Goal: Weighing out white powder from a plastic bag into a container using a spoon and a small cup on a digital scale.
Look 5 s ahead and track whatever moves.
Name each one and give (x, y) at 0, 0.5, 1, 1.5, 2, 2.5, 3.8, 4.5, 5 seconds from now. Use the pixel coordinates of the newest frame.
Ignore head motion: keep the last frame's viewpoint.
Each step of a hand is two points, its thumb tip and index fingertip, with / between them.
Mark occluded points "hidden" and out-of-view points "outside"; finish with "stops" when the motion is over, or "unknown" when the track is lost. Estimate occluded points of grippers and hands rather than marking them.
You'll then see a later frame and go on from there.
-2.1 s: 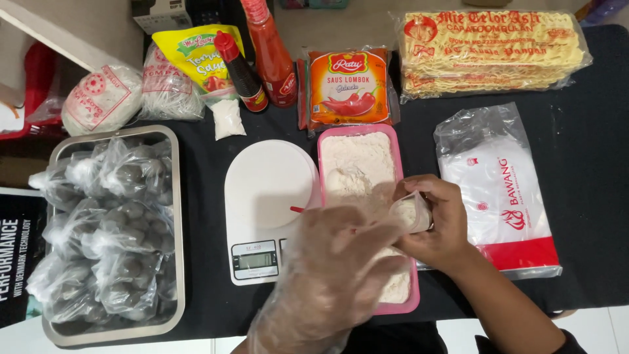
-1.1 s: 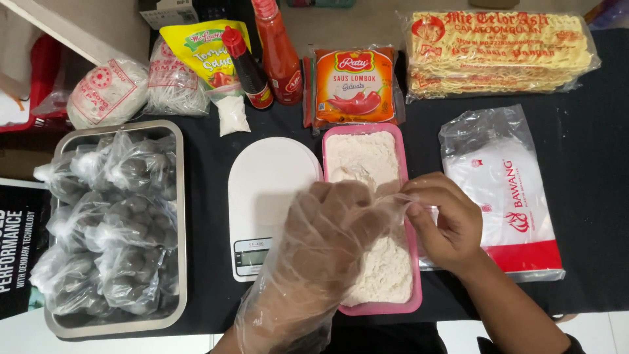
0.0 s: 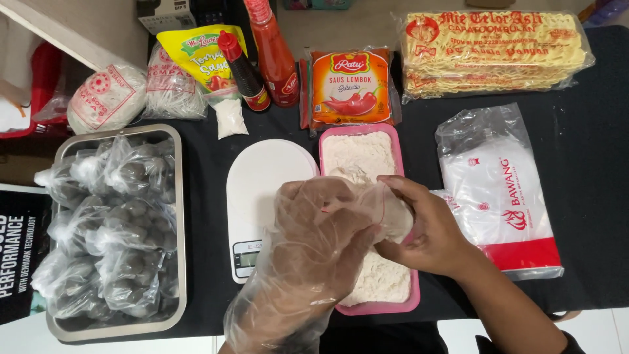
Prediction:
small clear zip bag of white powder: (389, 211) (401, 214) (401, 215) (324, 199) (244, 173) (267, 180) (253, 183) (242, 191) (272, 231)
left hand: (375, 225)/(372, 217) (404, 229)/(396, 225) (392, 240)/(374, 208) (315, 211)/(317, 212) (223, 180)/(230, 182) (248, 186)/(254, 188) (202, 185)/(193, 169) (230, 192)/(231, 194) (214, 262)/(237, 244)
right hand: (373, 242)/(383, 180) (387, 234)/(388, 185) (391, 238)/(402, 181) (394, 229)/(407, 172) (393, 215)/(402, 172) (399, 213)/(409, 170) (399, 209)/(410, 169) (402, 205)/(409, 169) (362, 247)/(355, 232)

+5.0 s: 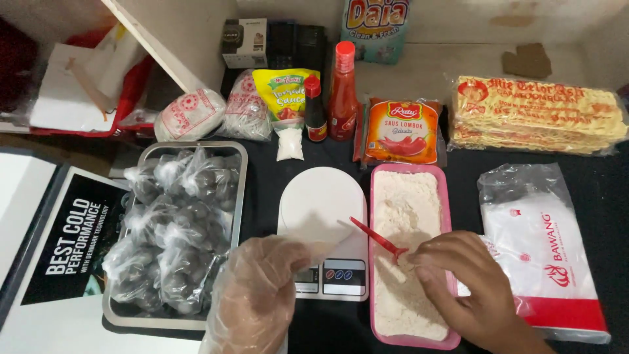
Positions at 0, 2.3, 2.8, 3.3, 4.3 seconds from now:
small clear zip bag of white powder: (336, 246) (417, 337) (477, 245) (459, 237) (445, 241)
red plastic spoon: (378, 239) (378, 239) (378, 239) (389, 240) (378, 219)
left hand: (280, 266)/(303, 253) (392, 328)/(395, 317) (361, 221)/(327, 179) (389, 233)/(398, 234) (346, 210)/(364, 213)
right hand: (417, 272)/(411, 257) outside/(379, 308) (482, 280)/(454, 213) (449, 266)/(445, 209) (425, 263)/(435, 216)

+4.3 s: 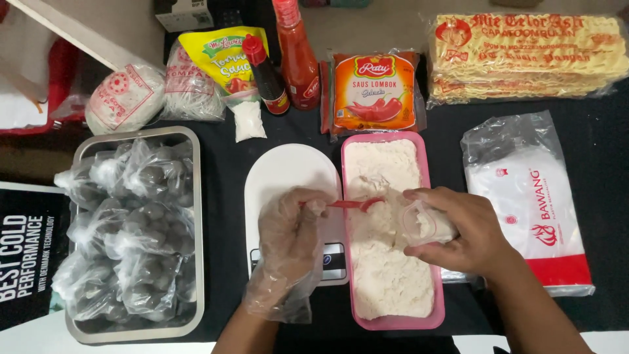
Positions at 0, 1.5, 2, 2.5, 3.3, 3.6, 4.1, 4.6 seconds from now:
small clear zip bag of white powder: (425, 222) (438, 233) (422, 226) (445, 221) (433, 243) (439, 233) (446, 224) (430, 223)
red plastic spoon: (349, 205) (415, 243) (378, 224) (328, 212) (408, 247) (417, 260) (351, 227) (345, 223)
left hand: (309, 202)/(329, 203) (363, 282)/(379, 262) (328, 222)/(342, 224) (261, 219)/(287, 225) (342, 272)/(358, 261) (389, 291)/(396, 285) (308, 256)/(290, 236) (306, 221)/(318, 230)
right hand: (404, 248)/(413, 195) (403, 259)/(420, 205) (393, 245)/(407, 198) (416, 248)/(436, 196) (397, 272)/(410, 216) (397, 254)/(421, 201) (418, 253)/(441, 199) (403, 247)/(420, 198)

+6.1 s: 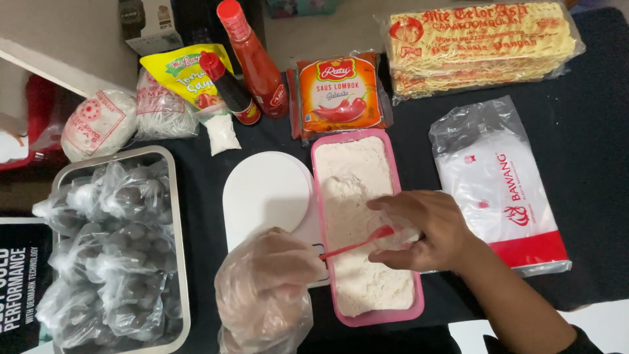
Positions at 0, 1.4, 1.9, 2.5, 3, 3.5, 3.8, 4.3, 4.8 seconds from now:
red plastic spoon: (346, 249) (358, 246) (353, 248) (351, 232) (357, 226) (352, 222) (351, 226) (378, 228) (359, 238)
left hand: (317, 280)/(331, 276) (335, 265)/(343, 258) (342, 288)/(338, 268) (301, 243)/(328, 245) (330, 224)/(346, 231) (321, 219)/(336, 225) (315, 233)/(334, 238) (342, 283)/(367, 266) (335, 247)/(356, 249)

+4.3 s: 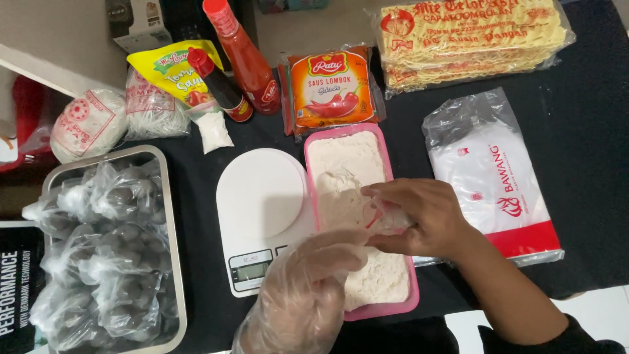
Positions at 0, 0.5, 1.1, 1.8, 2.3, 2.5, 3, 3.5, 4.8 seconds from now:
red plastic spoon: (371, 223) (353, 234) (328, 223) (358, 240) (365, 234) (358, 234) (346, 231) (345, 227) (373, 229)
left hand: (336, 280)/(361, 262) (329, 243)/(350, 245) (293, 208)/(306, 199) (302, 306)/(343, 268) (298, 278)/(351, 260) (325, 297)/(355, 276) (295, 285)/(325, 251) (295, 236)/(320, 225) (355, 266)/(367, 258)
right hand: (361, 245)/(374, 192) (358, 252)/(365, 199) (362, 251)/(375, 197) (366, 253)/(381, 197) (367, 252)/(378, 196) (368, 249)/(379, 194) (366, 258)/(379, 197) (364, 258)/(374, 201) (373, 249)/(379, 196)

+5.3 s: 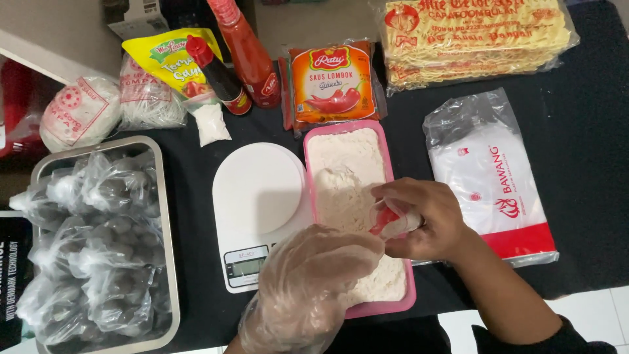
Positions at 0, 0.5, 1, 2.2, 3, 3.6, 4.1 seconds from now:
small clear zip bag of white powder: (397, 218) (396, 219) (398, 214) (396, 211) (393, 212) (391, 204) (385, 211)
red plastic spoon: (378, 227) (378, 231) (369, 239) (390, 224) (376, 226) (288, 214) (309, 210)
left hand: (356, 268)/(368, 255) (339, 289)/(362, 261) (346, 301)/(351, 281) (368, 274)/(380, 252) (326, 270)/(352, 246) (246, 231)/(256, 222) (290, 207)/(306, 199)
right hand: (372, 244)/(383, 191) (368, 247)/(382, 192) (371, 246)/(391, 190) (371, 241)/(388, 185) (367, 244)/(386, 188) (366, 233)/(383, 181) (364, 233)/(369, 182)

